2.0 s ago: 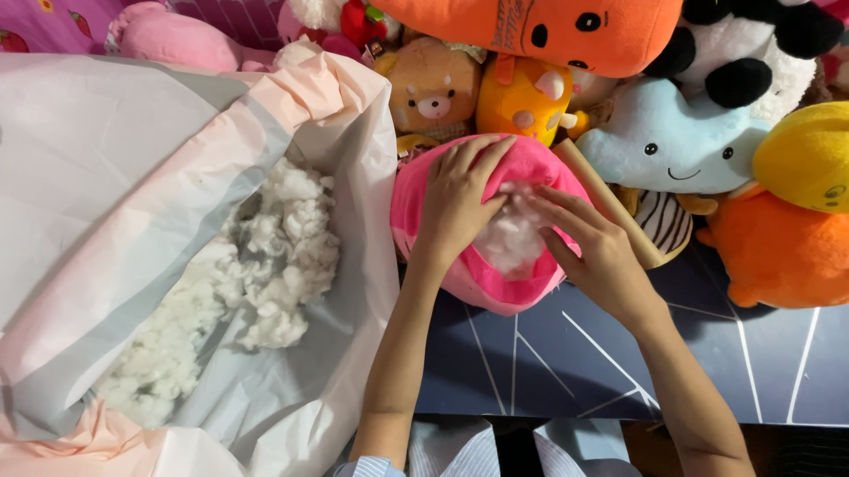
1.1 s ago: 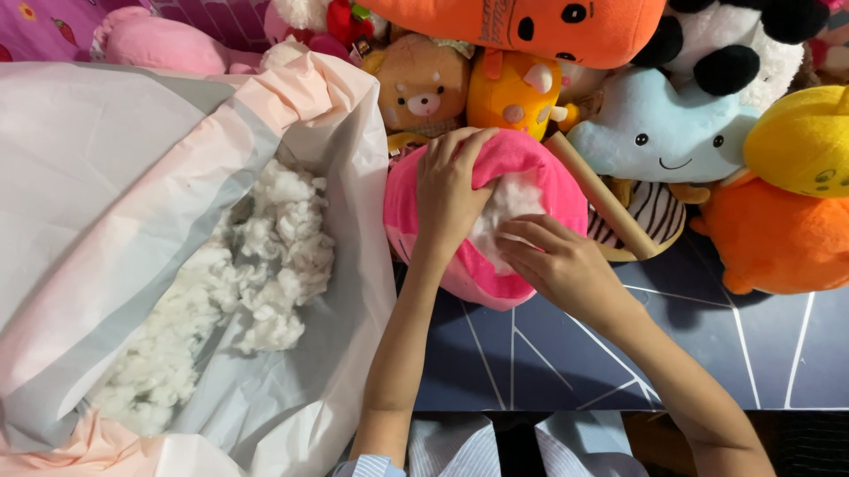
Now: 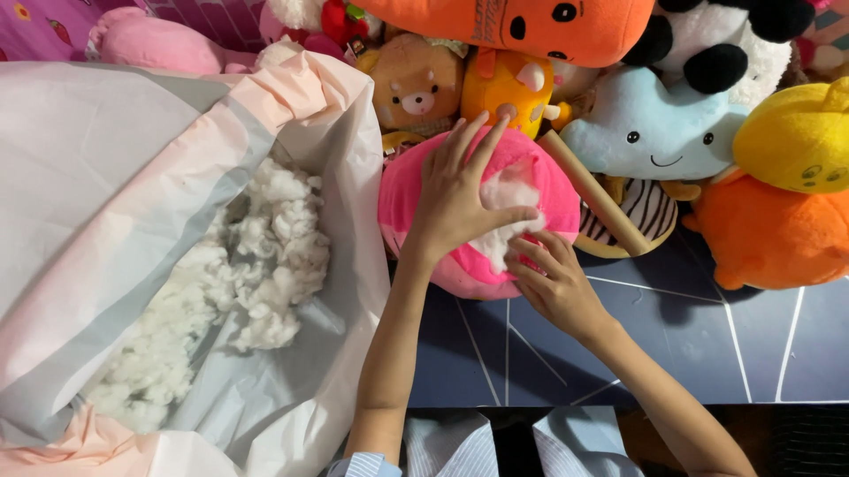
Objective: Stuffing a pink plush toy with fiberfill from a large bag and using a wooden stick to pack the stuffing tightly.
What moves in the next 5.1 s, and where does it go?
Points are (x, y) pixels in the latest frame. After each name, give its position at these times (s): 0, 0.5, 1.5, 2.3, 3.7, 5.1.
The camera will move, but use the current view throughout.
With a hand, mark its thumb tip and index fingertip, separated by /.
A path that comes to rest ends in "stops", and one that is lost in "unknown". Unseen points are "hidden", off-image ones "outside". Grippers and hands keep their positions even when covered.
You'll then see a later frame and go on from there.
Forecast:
pink plush toy shell: (479, 212) (480, 223) (476, 246) (472, 235) (488, 235) (480, 234)
wooden stick: (593, 192) (593, 192) (593, 192) (593, 192) (616, 210) (595, 248)
left hand: (540, 216)/(507, 117) (472, 176)/(488, 151) (425, 251)/(414, 196) (439, 230)/(444, 163) (427, 222)/(446, 180) (438, 216)/(454, 174)
right hand: (513, 272)/(505, 262) (520, 280)/(519, 276) (553, 211)/(528, 204) (508, 229)/(512, 210) (634, 239)/(660, 203) (753, 262)/(705, 281)

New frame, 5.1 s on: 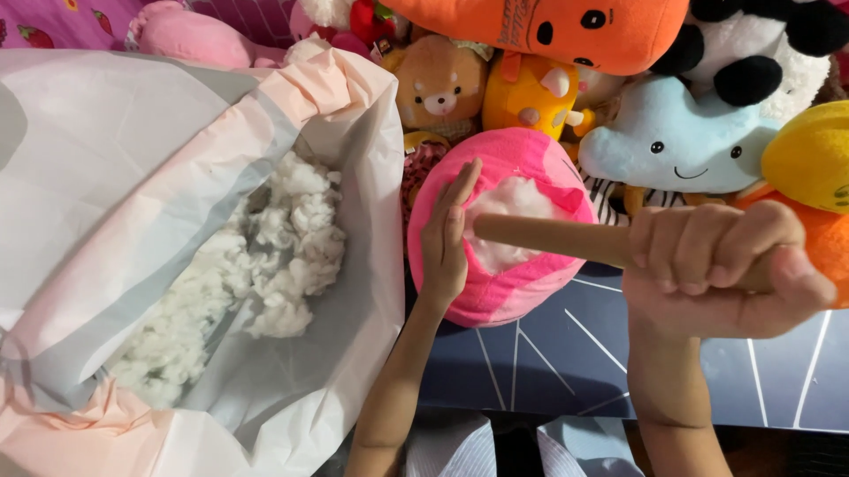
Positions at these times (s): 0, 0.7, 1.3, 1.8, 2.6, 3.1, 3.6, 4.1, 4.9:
wooden stick: (617, 246) (636, 237) (587, 210) (520, 208) (553, 204) (573, 204) (522, 208) (635, 250) (555, 210)
left hand: (461, 207)/(479, 167) (469, 208)/(486, 167) (479, 211)/(498, 173) (459, 205)/(487, 169) (451, 204)/(471, 167) (467, 205)/(479, 169) (459, 202)/(477, 167) (467, 205)/(479, 169) (467, 206)/(477, 168)
right hand: (783, 254)/(732, 274) (805, 260)/(752, 282) (689, 209)/(654, 232) (538, 202)/(527, 221) (629, 182)/(610, 206) (677, 182)/(653, 208) (568, 199)/(551, 221) (804, 262)/(752, 268) (611, 197)/(604, 222)

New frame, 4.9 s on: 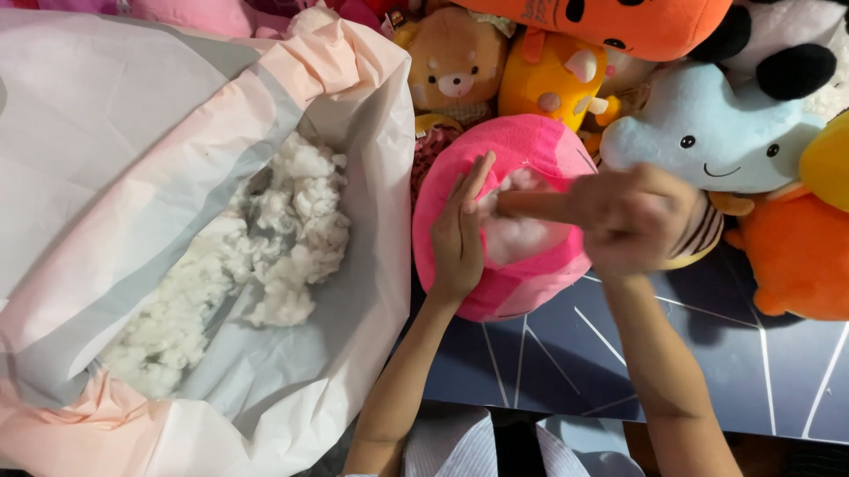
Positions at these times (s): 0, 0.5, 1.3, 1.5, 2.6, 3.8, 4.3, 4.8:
wooden stick: (570, 208) (620, 216) (539, 209) (564, 221) (548, 184) (785, 214) (660, 218) (660, 218)
left hand: (476, 199)/(489, 159) (463, 198)/(488, 153) (453, 198)/(483, 154) (456, 198)/(483, 155) (452, 192)/(478, 156) (467, 201)/(478, 161) (451, 202)/(467, 159) (432, 208)/(456, 153)
right hand: (634, 198)/(624, 225) (771, 222)/(726, 248) (603, 211)/(577, 232) (683, 244)/(644, 261) (610, 193)/(581, 213) outside (599, 149)/(602, 154) (682, 141)/(641, 140)

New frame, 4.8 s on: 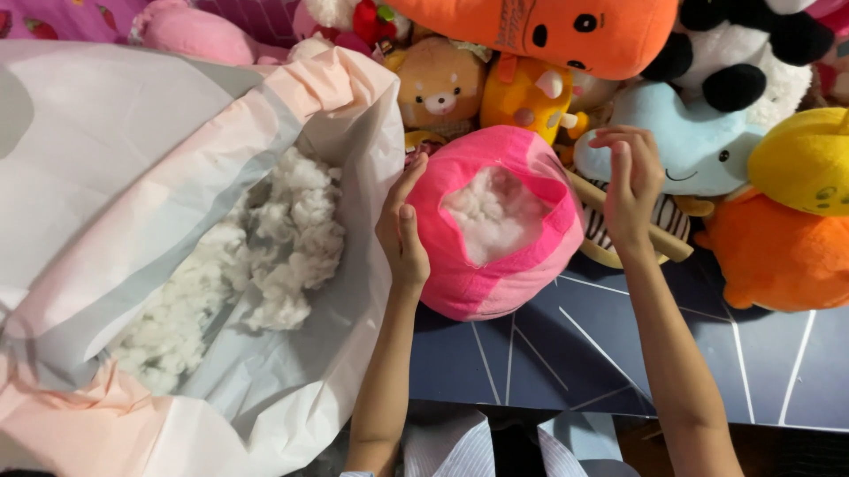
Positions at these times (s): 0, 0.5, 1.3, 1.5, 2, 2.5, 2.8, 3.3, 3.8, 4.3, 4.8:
handful of white fiberfill: hidden (263, 284) (263, 287) (275, 266) (316, 240) (272, 307) (280, 307) (252, 339) (275, 316) (462, 203) (491, 189)
left hand: (406, 204)/(426, 157) (238, 381)/(203, 354) (225, 391)/(209, 369) (226, 391)/(208, 365) (241, 370)/(224, 338) (259, 329)/(229, 322) (305, 301)/(274, 291) (259, 335)/(237, 338) (296, 324)/(273, 298) (338, 259)/(367, 150) (478, 161)/(479, 154)
right hand: (622, 139)/(592, 141) (385, 307)/(367, 285) (289, 288)/(264, 284) (288, 283)/(285, 251) (327, 254)/(331, 230) (294, 336)/(259, 271) (329, 302)/(274, 258) (301, 253)/(278, 213) (283, 340)/(253, 291) (472, 217)/(459, 206) (506, 217)/(505, 200)

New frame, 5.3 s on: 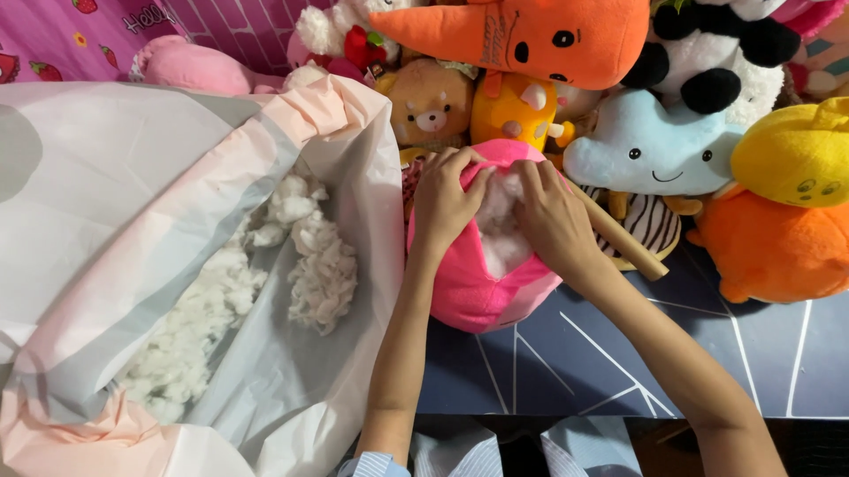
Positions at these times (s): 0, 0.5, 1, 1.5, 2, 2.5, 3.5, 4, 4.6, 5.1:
wooden stick: (613, 232) (613, 232) (611, 230) (609, 227) (707, 192) (532, 207) (536, 187) (502, 196) (536, 205) (623, 217)
left hand: (489, 173)/(484, 170) (490, 206)/(493, 161) (482, 194)/(483, 157) (480, 200)/(480, 152) (479, 202)/(481, 167) (490, 202)/(493, 181) (479, 158)/(473, 194) (471, 159)/(485, 167) (465, 165)/(472, 171) (466, 157)/(491, 167)
right hand: (523, 204)/(517, 170) (526, 213)/(522, 207) (542, 210)/(529, 186) (629, 265)/(632, 226) (769, 195)/(801, 180) (569, 191)/(557, 215) (606, 181)/(578, 203) (537, 199)/(520, 216) (591, 200)/(575, 221) (754, 226)/(719, 241)

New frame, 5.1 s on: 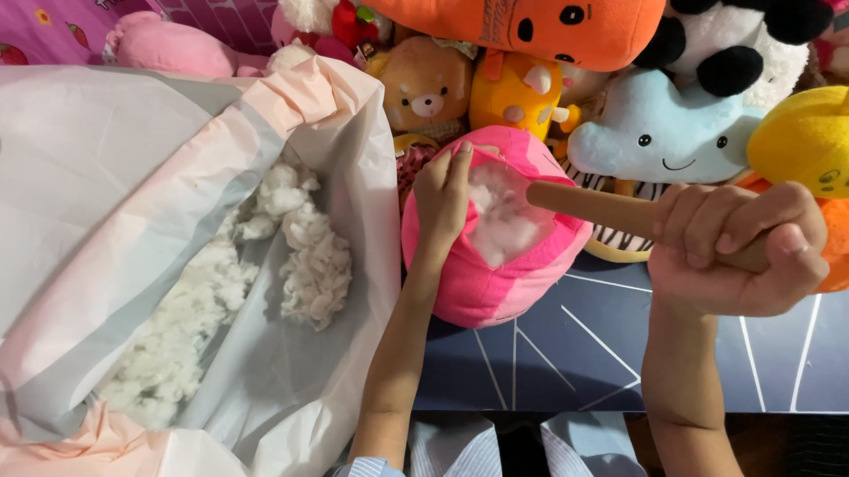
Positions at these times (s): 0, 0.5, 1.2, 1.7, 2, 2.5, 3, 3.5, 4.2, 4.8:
pink plush toy shell: (494, 227) (493, 229) (488, 231) (486, 230) (493, 230) (495, 233) (495, 232) (498, 231) (505, 234) (485, 268)
wooden stick: (637, 216) (592, 214) (516, 211) (505, 195) (579, 201) (562, 208) (562, 205) (715, 209) (638, 224) (638, 224)
left hand: (467, 145)/(493, 156) (463, 148)/(488, 159) (472, 150)/(476, 183) (476, 133)/(479, 181) (473, 132)/(478, 178) (462, 150)/(465, 189) (470, 150)/(498, 164) (463, 150)/(475, 159) (477, 153)/(483, 150) (359, 191)/(409, 146)
right hand: (788, 234)/(744, 246) (676, 211)/(659, 232) (562, 193)/(547, 214) (553, 185)/(537, 208) (688, 194)/(658, 223) (626, 194)/(611, 217) (618, 170)/(608, 197) (744, 123)/(729, 149) (659, 153)/(602, 153) (717, 231)/(635, 218)

